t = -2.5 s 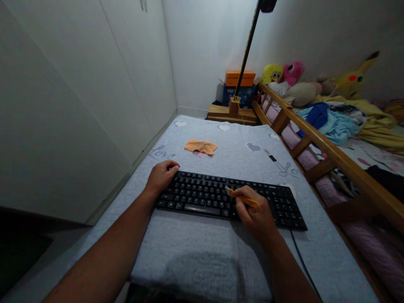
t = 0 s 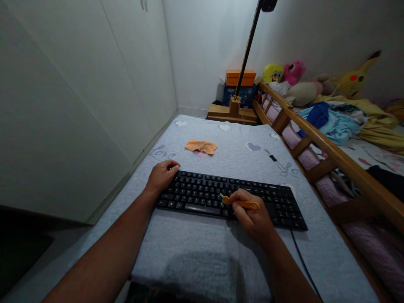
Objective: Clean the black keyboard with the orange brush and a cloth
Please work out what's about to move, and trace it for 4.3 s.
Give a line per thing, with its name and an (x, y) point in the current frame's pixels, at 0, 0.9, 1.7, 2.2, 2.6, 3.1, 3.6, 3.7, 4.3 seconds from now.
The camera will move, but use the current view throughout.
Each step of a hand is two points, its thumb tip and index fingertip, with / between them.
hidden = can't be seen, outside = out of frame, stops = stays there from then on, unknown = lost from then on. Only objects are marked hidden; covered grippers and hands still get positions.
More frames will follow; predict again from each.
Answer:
small orange brush: (239, 203) (238, 199) (247, 199) (256, 192) (244, 194) (245, 194) (227, 191) (226, 193) (232, 190)
right hand: (236, 203)/(231, 207) (236, 201)/(231, 203) (247, 202)/(242, 205) (252, 194)/(248, 195) (239, 195)/(238, 196) (238, 194)/(237, 200) (222, 195)/(222, 201) (220, 195)/(220, 200) (228, 192)/(226, 197)

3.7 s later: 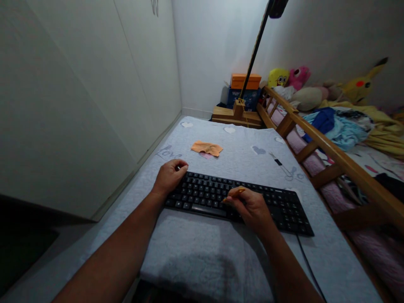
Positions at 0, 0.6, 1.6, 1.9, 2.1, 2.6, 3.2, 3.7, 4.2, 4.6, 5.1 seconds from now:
small orange brush: (234, 195) (240, 193) (230, 196) (224, 198) (224, 198) (201, 178) (212, 188) (213, 191) (205, 188) (197, 185) (195, 182)
left hand: (188, 167)/(188, 168) (188, 167)/(188, 168) (211, 192)/(214, 186) (219, 197)/(221, 193) (219, 196)/(220, 194) (204, 181)/(206, 181) (216, 189)/(215, 189) (217, 193)/(216, 195) (208, 189)/(208, 191) (200, 187)/(199, 189) (200, 184)/(198, 184)
right hand: (228, 197)/(227, 202) (236, 194)/(233, 199) (226, 197)/(225, 200) (224, 200)/(219, 197) (224, 200)/(218, 197) (257, 185)/(252, 180) (264, 184)/(260, 183) (292, 180)/(285, 179) (312, 187)/(305, 187) (307, 187)/(300, 186) unknown

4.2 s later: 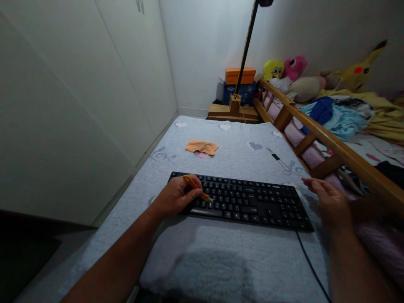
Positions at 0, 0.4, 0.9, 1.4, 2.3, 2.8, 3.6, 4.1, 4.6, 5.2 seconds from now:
small orange brush: (198, 189) (189, 187) (186, 184) (202, 192) (179, 187) (163, 184) (156, 171) (160, 170) (163, 169) (162, 173)
left hand: (201, 190)/(200, 192) (192, 188)/(191, 191) (190, 186)/(190, 186) (205, 193)/(205, 194) (184, 187)/(182, 190) (167, 183)/(164, 187) (162, 169)/(160, 169) (165, 167)/(165, 169) (170, 170)/(169, 171) (168, 170)/(165, 178)

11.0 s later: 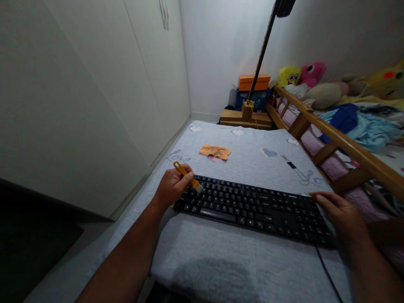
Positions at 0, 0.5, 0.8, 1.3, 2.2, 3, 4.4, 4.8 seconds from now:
small orange brush: (188, 178) (188, 176) (189, 178) (186, 177) (189, 177) (192, 182) (192, 185) (187, 183)
left hand: (193, 174)/(191, 182) (194, 173)/(191, 182) (194, 174)/(190, 181) (191, 173)/(188, 182) (193, 175)/(192, 182) (199, 182)/(196, 187) (197, 183)/(194, 190) (194, 180)/(191, 189)

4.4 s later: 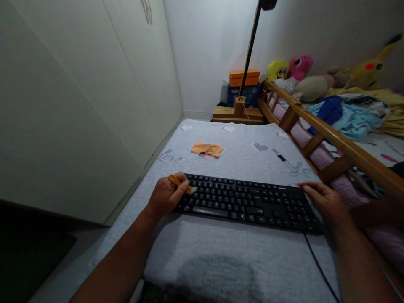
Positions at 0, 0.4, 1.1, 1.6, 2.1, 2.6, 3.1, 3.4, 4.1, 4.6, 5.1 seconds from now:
small orange brush: (182, 184) (177, 183) (180, 185) (179, 179) (183, 184) (186, 185) (185, 179) (189, 183) (192, 181) (197, 166) (195, 169)
left hand: (187, 181)/(185, 189) (184, 179)/(182, 188) (185, 180)/(182, 189) (185, 176)/(185, 182) (187, 179)/(185, 189) (190, 181)/(188, 191) (191, 179)/(192, 181) (194, 183)/(195, 186) (198, 179)/(197, 187) (202, 165)/(202, 170) (200, 166)/(199, 172)

